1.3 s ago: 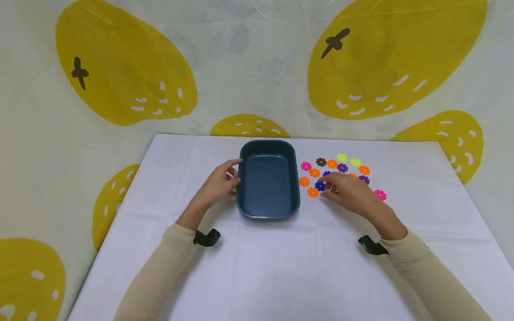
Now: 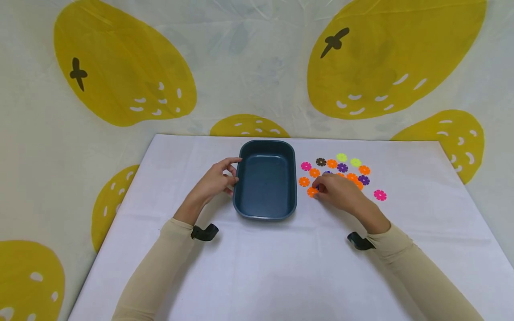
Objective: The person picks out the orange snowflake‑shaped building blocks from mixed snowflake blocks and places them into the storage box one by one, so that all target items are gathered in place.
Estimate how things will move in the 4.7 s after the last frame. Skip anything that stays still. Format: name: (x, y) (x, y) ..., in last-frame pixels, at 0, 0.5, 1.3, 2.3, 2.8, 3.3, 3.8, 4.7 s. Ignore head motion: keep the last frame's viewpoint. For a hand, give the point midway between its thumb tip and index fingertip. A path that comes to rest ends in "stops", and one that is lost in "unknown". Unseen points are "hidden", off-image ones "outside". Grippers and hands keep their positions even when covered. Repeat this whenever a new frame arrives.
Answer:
orange snowflake block: (312, 193) (311, 192) (312, 192) (309, 192) (308, 193) (308, 189) (307, 182) (298, 172)
right hand: (320, 195) (320, 195) (321, 193) (317, 192) (316, 193) (317, 187) (315, 180) (307, 172)

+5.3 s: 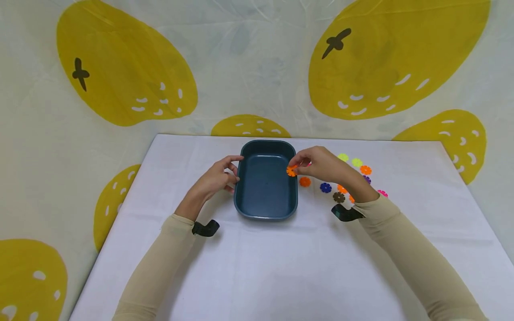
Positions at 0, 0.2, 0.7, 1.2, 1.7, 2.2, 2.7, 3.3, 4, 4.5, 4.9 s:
orange snowflake block: (292, 171) (288, 171) (280, 175) (271, 181) (264, 189) (259, 193) (255, 200) (253, 204) (249, 207) stops
right hand: (298, 170) (294, 171) (286, 174) (276, 180) (268, 188) (263, 192) (258, 198) (257, 202) (258, 204) (266, 197) (273, 193)

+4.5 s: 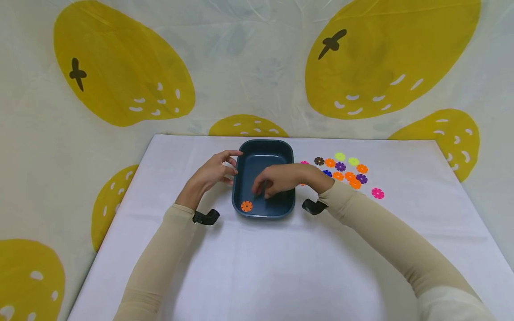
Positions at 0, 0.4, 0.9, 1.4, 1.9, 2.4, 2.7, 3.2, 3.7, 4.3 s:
right hand: (264, 196) (271, 192) (277, 189) (287, 182) (300, 179) (306, 176) (308, 176) stops

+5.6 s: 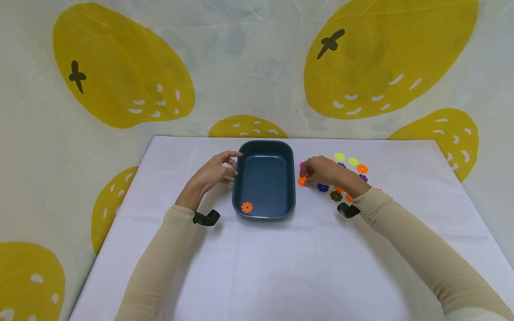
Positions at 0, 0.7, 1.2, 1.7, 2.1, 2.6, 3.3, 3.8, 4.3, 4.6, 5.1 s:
orange snowflake block: (302, 181) (302, 181) (303, 181) (303, 181) (303, 182) (304, 183) (304, 181) (305, 174) (302, 166) (297, 166) (289, 167)
right hand: (309, 181) (309, 182) (310, 182) (311, 181) (312, 182) (311, 183) (311, 178) (311, 173) (308, 165) (303, 164) (294, 164)

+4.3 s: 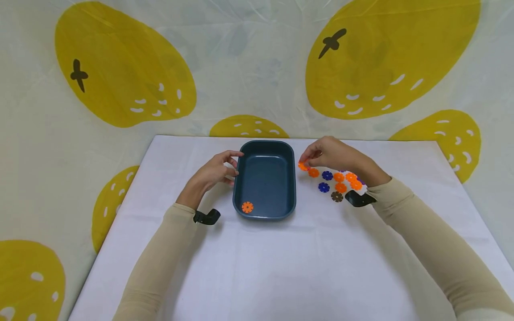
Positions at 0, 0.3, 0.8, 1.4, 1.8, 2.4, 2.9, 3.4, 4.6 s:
orange snowflake block: (303, 166) (298, 166) (290, 166) (280, 169) (274, 171) (266, 175) (264, 180) (260, 185) (249, 190)
right hand: (309, 165) (304, 163) (295, 164) (285, 167) (279, 169) (271, 173) (268, 178) (265, 184) (258, 191)

